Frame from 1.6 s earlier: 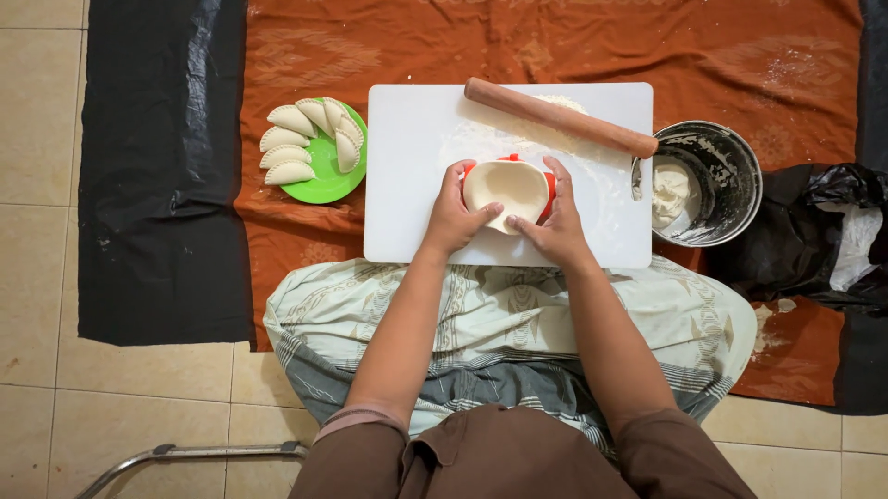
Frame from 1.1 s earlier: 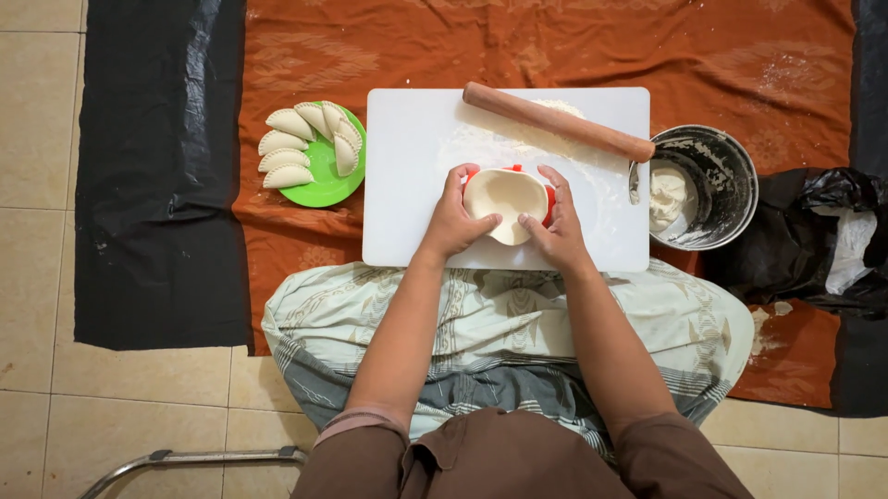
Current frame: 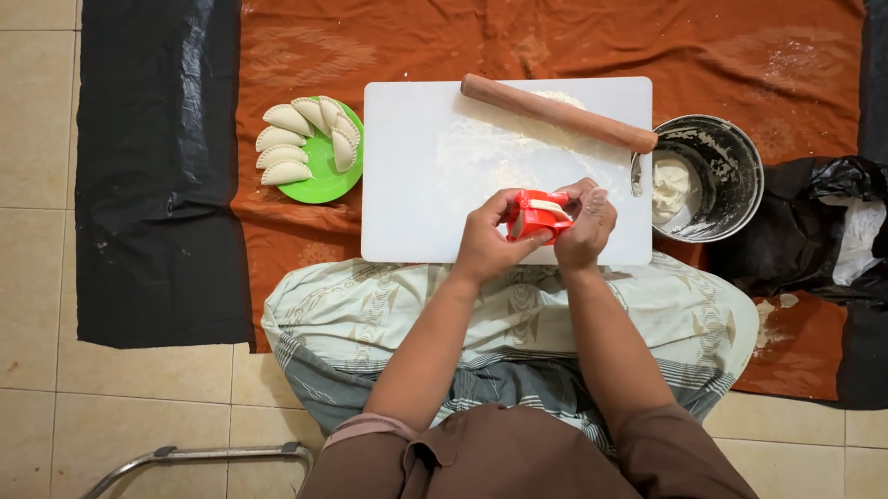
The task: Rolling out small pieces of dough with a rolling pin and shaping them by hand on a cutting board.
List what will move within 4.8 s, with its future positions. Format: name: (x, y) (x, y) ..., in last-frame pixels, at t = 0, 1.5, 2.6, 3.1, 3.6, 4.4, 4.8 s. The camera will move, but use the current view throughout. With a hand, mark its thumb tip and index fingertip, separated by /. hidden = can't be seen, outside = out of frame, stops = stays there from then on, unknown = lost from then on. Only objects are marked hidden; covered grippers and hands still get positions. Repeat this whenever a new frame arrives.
red plastic dumpling mold: (538, 218) (517, 210) (511, 192) (524, 176) (524, 184) (494, 202) (482, 209)
dough wrapper shaped into a dumpling: (547, 209) hidden hidden (524, 181) (510, 183) (340, 166) (343, 153)
strip of trimmed dough: hidden (529, 205) (557, 162) stops
left hand: (551, 240)/(531, 199) (529, 223)/(523, 205) (491, 179)/(481, 150) (485, 184)/(474, 165) (526, 202)/(503, 163) (338, 150)/(332, 132) (354, 163)/(340, 145)
right hand: (611, 193)/(562, 199) (531, 205)/(527, 199) (532, 201)/(533, 200) (558, 190)/(560, 193) (535, 200)/(544, 203) (535, 209)/(539, 212) (530, 210)/(534, 211)

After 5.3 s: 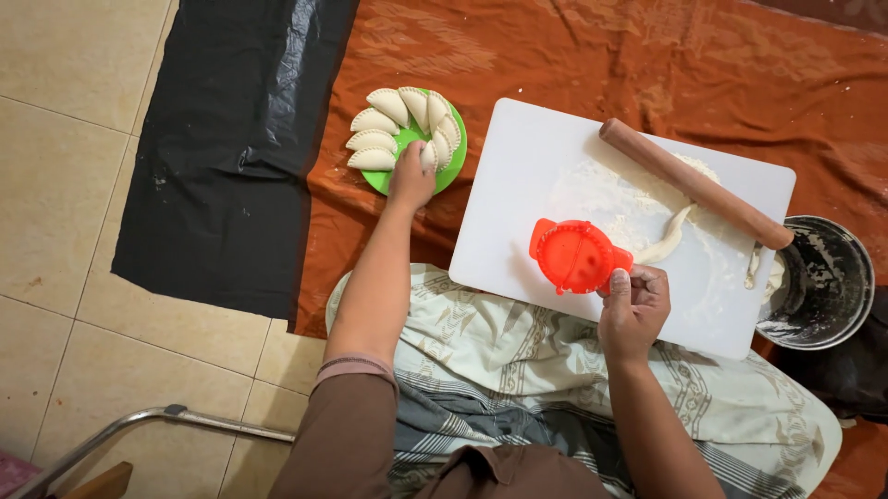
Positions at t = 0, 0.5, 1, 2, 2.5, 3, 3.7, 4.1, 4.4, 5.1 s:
red plastic dumpling mold: (577, 256) (581, 257) (596, 253) (539, 142) (553, 148) stops
strip of trimmed dough: (669, 237) (669, 237) (669, 237) (626, 242) (636, 260) (646, 260) (661, 259) (667, 261) hidden hidden
left hand: (429, 171)/(424, 147) (433, 170)/(427, 149) (447, 151)/(441, 129) (503, 146)/(494, 121) (611, 262)/(617, 257) (625, 266)/(633, 236) (641, 267)/(658, 243) (645, 267)/(659, 245) (639, 269)/(657, 246) (643, 271)/(662, 256)
right hand: (622, 270)/(627, 270) (624, 266)/(628, 269) (644, 268)/(645, 265) (625, 258)/(628, 256) (631, 266)/(636, 270) (689, 270)/(699, 262) (685, 292)/(732, 285) (720, 283)/(713, 282) (714, 302)/(741, 292) (705, 279)/(710, 280)

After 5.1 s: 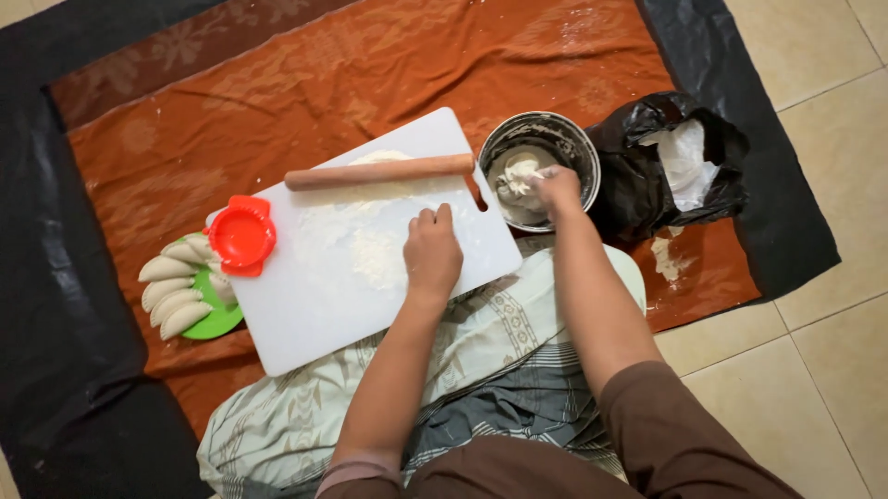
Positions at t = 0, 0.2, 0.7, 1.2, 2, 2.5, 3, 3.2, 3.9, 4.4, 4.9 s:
right hand: (528, 180)/(535, 176) (533, 185)/(529, 175) (533, 191)/(532, 181) (533, 186)/(540, 188) (544, 208)/(549, 200) (544, 214)/(544, 189) (538, 218)/(547, 183) (541, 212)/(548, 200) (541, 215)/(540, 191) (538, 200)/(550, 185) (539, 200)/(537, 176)

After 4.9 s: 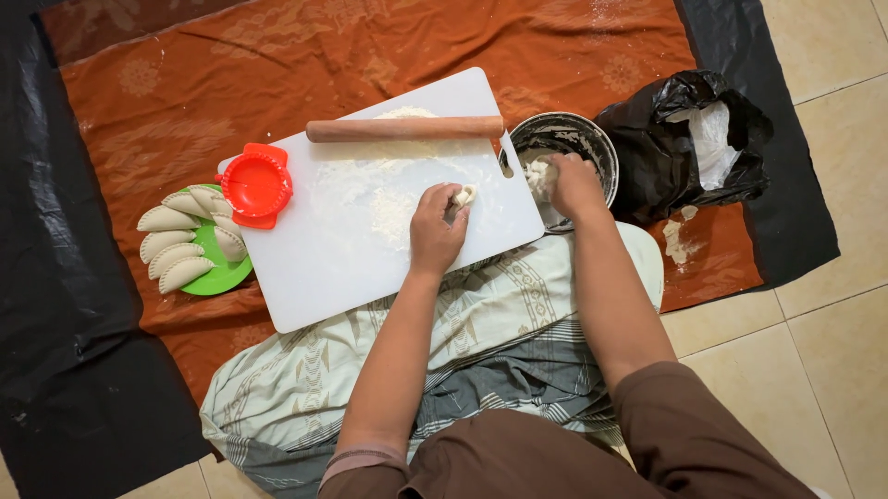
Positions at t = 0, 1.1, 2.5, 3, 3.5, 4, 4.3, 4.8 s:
strip of trimmed dough: (463, 195) (465, 194) (460, 196) (461, 197) (461, 199) (415, 220) hidden hidden
small ball of dough: hidden hidden (566, 175) (581, 157) (564, 169) (461, 198) (399, 218) (402, 185)
left hand: (467, 208)/(460, 190) (467, 209)/(460, 190) (462, 208)/(458, 191) (461, 209)/(458, 192) (459, 206)/(451, 187) (402, 220)/(380, 186) (332, 240)/(332, 217) (329, 239)/(332, 224)
right hand: (550, 187)/(550, 162) (559, 184)/(564, 199) (555, 188)/(564, 173) (563, 155)/(577, 155) (566, 175)/(575, 170) (458, 204)/(466, 184) (393, 233)/(399, 196) (403, 184)/(399, 164)

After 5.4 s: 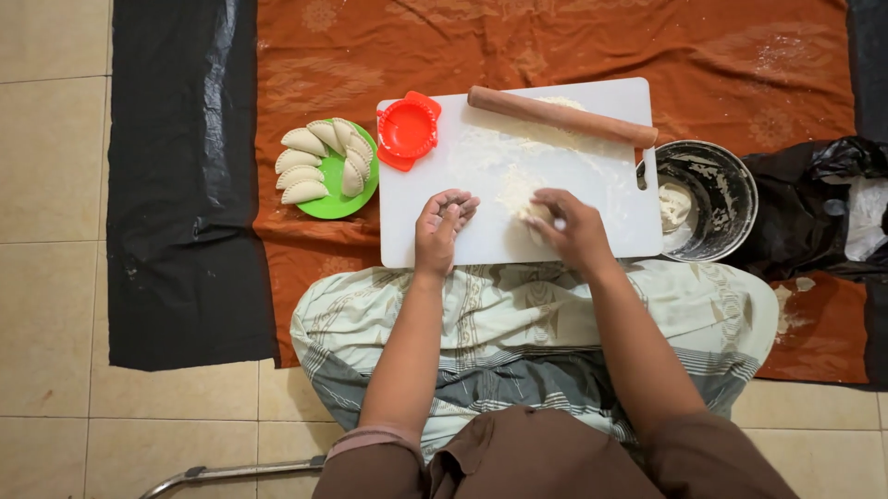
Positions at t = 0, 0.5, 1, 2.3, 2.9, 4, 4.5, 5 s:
small ball of dough: (537, 213) (519, 187) (518, 199) (544, 230) hidden (535, 218) (536, 208) (537, 198)
left hand: (453, 206)/(458, 192) (459, 207)/(463, 194) (476, 209)/(475, 203) (461, 205)/(461, 209) (478, 173)/(486, 181) (514, 202)/(524, 190) (505, 160)/(495, 198) (527, 179)/(542, 183)
right hand: (531, 223)/(535, 199) (524, 181)/(518, 181) (513, 187)/(525, 196) (543, 192)/(549, 213) (545, 202)/(513, 170) (560, 191)/(544, 209) (573, 220)/(547, 190) (537, 191)/(556, 198)

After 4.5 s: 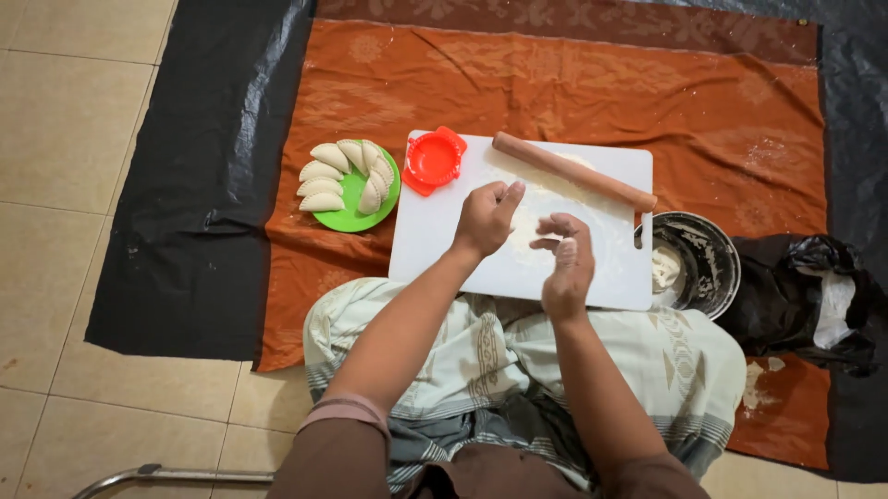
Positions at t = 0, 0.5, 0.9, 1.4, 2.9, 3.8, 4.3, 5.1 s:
small ball of dough: (542, 231) (544, 222) (529, 219) (518, 218) (562, 245) (515, 243) (560, 241) hidden
left hand: (519, 182)/(505, 215) (538, 199)/(550, 208) (530, 214)/(524, 197) (508, 187)/(520, 203) (528, 220)/(527, 215) (506, 209)/(510, 210) (542, 244)/(546, 218) (507, 218)/(526, 211)
right hand: (575, 241)/(554, 212) (544, 217)/(561, 225) (574, 226)/(551, 206) (531, 226)/(513, 207) (537, 230)/(557, 239) (526, 243)/(511, 235) (605, 237)/(587, 218) (549, 240)/(538, 233)

